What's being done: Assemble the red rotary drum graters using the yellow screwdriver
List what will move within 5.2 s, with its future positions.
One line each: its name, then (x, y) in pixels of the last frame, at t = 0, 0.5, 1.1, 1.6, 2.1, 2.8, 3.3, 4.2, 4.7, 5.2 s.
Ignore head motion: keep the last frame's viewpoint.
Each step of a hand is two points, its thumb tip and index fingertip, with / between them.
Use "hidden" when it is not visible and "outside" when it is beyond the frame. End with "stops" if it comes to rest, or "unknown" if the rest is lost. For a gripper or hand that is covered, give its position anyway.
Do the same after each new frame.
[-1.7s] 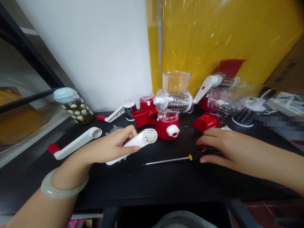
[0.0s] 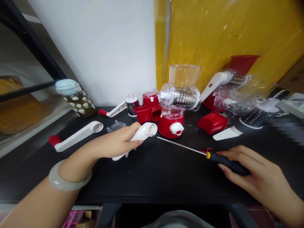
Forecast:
white crank handle with red knob: (137, 139) (137, 139) (138, 140) (138, 140) (137, 140) (139, 144) (139, 145) (138, 148) stops
left hand: (144, 142)/(139, 139) (144, 142)/(139, 139) (145, 143)/(139, 140) (144, 143)/(139, 141) (144, 144)/(140, 142) (149, 147)/(147, 133) (150, 143)/(150, 143) stops

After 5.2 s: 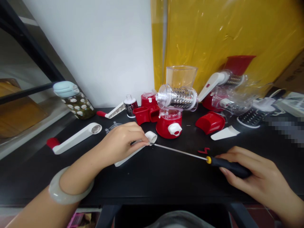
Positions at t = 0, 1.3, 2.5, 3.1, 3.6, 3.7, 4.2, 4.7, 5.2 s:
black and yellow screwdriver: (209, 160) (210, 160) (217, 161) stops
white crank handle with red knob: (136, 149) (136, 150) (135, 136) stops
left hand: (147, 144)/(148, 146) (147, 146)/(149, 143) (139, 140)/(144, 129) (140, 139)/(141, 129) (141, 140)/(142, 130) stops
right hand: (222, 168)/(218, 163) (220, 167)/(219, 163) (229, 163)/(222, 164) (229, 160)/(226, 169) (227, 159)/(228, 172) (227, 160)/(229, 173) (228, 159)/(225, 170) (227, 159)/(227, 171) (229, 161)/(227, 172)

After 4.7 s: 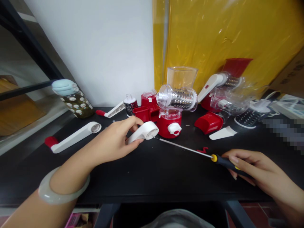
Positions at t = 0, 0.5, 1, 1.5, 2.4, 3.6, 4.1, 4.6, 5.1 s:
black and yellow screwdriver: (215, 158) (214, 158) (214, 158) (213, 157) (212, 156) (222, 158) (221, 158) (228, 140) (251, 161)
white crank handle with red knob: (137, 135) (137, 135) (137, 136) (137, 137) (138, 141) (138, 147) (140, 152) (139, 149) (138, 146)
left hand: (142, 140)/(143, 130) (142, 140)/(143, 130) (142, 141)/(143, 130) (142, 142)/(144, 132) (143, 143)/(146, 132) (148, 150)/(154, 135) (158, 152)/(161, 149) (158, 151)/(159, 150) (143, 151)/(143, 128)
right hand: (225, 157)/(225, 170) (227, 159)/(224, 170) (226, 158)/(224, 169) (225, 157)/(223, 168) (224, 157)/(222, 167) (236, 158)/(233, 166) (233, 161)/(228, 158) (263, 137)/(244, 130) (276, 176)/(271, 166)

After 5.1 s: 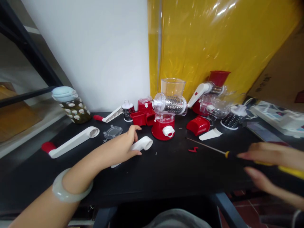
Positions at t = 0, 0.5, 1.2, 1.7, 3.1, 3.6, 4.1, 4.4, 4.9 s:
black and yellow screwdriver: (228, 155) (185, 154) (180, 154) stops
white crank handle with red knob: (136, 148) (133, 143) (135, 143) (131, 144) (132, 146) (139, 138) (137, 142) stops
left hand: (141, 152)/(141, 132) (137, 144)/(146, 138) (139, 143)/(147, 135) (133, 149)/(145, 137) (140, 154)/(146, 142) (147, 148)/(149, 142) (144, 150)/(151, 140) (144, 149)/(148, 137) (145, 147)/(147, 132)
right hand: (242, 164)/(239, 157) (188, 166)/(184, 168) (189, 160)/(184, 162) (162, 155)/(164, 156) (160, 149)/(163, 150) (155, 133)/(152, 134) (152, 142)/(149, 142) (151, 144)/(150, 146) (152, 144)/(151, 143)

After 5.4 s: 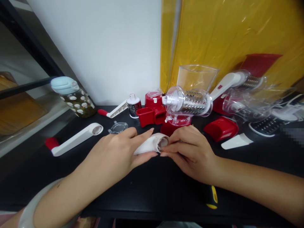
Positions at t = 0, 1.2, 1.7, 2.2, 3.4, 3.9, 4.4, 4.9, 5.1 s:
white crank handle with red knob: (144, 147) (145, 144) (145, 144) (146, 144) (148, 144) (149, 144) (149, 142) (145, 144) (144, 147)
right hand: (164, 152)/(165, 152) (168, 146)/(165, 146) (168, 147)/(165, 145) (169, 146)/(165, 145) (163, 148)/(164, 147) (163, 148)/(165, 148) (162, 146)/(163, 146) (163, 148)/(165, 142) (163, 152)/(166, 145)

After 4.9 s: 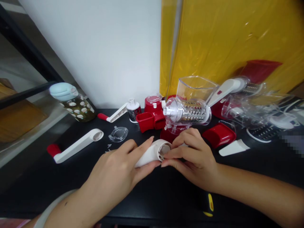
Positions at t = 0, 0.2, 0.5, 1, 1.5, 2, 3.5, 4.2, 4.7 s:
black and yellow screwdriver: (206, 194) (206, 194) (206, 194) (206, 194) (198, 173) hidden (203, 154) hidden hidden
white crank handle with red knob: (146, 157) (145, 160) (144, 161) (144, 158) (143, 161) (139, 158) (141, 167) stops
left hand: (152, 163)/(153, 139) (153, 166)/(155, 141) (154, 168)/(157, 144) (154, 164)/(156, 145) (155, 172)/(156, 154) (149, 181)/(152, 158) (145, 183)/(150, 171) (146, 184)/(151, 169) (144, 182)/(150, 168)
right hand: (163, 163)/(166, 157) (163, 168)/(167, 161) (163, 170)/(167, 163) (210, 142)/(187, 137) (201, 205)/(189, 196) unknown

